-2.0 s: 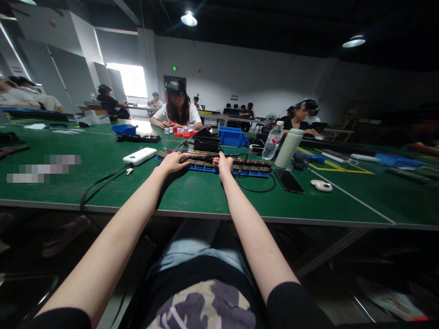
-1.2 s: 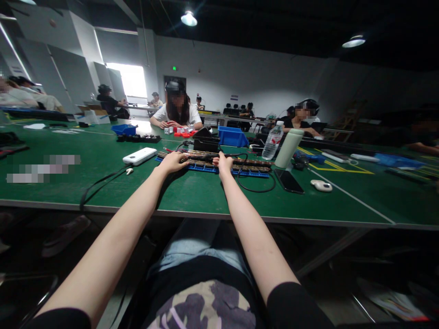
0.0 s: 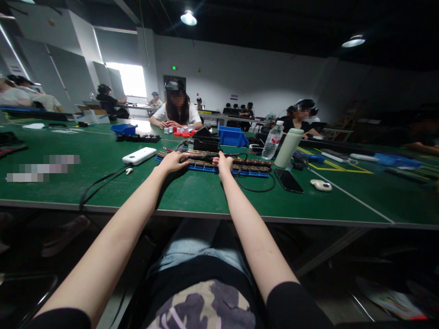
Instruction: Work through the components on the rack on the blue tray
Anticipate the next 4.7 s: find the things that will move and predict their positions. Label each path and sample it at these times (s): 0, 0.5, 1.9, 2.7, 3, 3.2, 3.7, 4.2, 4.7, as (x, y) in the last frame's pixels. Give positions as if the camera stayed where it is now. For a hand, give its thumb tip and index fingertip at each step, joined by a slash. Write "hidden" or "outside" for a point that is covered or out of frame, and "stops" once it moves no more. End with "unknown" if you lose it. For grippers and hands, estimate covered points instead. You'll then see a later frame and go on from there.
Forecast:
black corded pen-shaped tool: (212, 158) (212, 158) (212, 158) (212, 158) (212, 158) (212, 157) (221, 145) (225, 153) (222, 155)
right hand: (218, 152)/(217, 155) (218, 152)/(217, 156) (219, 152)/(217, 156) (219, 152)/(217, 155) (220, 152)/(217, 155) (220, 151)/(217, 154) (226, 138)/(226, 144) (226, 150)/(226, 152) (221, 149)/(223, 153)

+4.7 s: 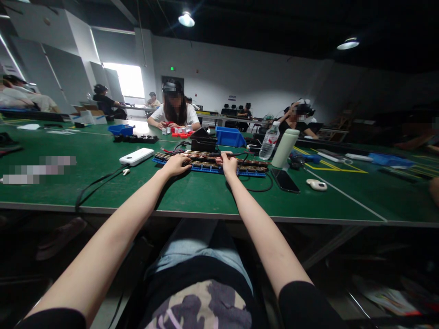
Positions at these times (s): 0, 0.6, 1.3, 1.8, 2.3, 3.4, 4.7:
left hand: (190, 166)/(191, 163) (190, 166)/(191, 163) (190, 167)/(192, 163) (190, 164)/(191, 160) (183, 160)/(186, 158) stops

